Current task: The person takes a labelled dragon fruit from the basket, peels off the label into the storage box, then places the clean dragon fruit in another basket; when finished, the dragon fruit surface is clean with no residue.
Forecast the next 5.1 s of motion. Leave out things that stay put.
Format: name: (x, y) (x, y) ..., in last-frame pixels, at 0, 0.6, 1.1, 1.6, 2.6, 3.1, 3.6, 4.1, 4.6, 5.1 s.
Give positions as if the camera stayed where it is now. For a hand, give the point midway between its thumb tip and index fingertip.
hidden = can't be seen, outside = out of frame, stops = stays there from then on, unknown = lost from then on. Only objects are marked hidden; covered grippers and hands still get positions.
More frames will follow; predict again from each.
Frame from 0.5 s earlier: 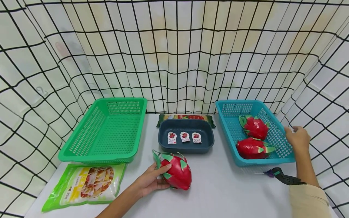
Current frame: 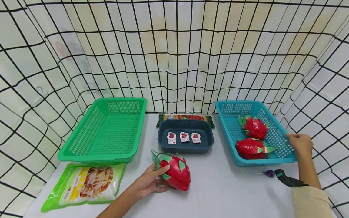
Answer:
red dragon fruit with green scales: (175, 172) (174, 175) (187, 153) (216, 132) (237, 114) (241, 122) (241, 127) (239, 129) stops
left hand: (160, 162) (159, 160) (175, 142) (204, 122) (223, 104) (233, 111) (233, 118) (232, 120) (232, 120) unknown

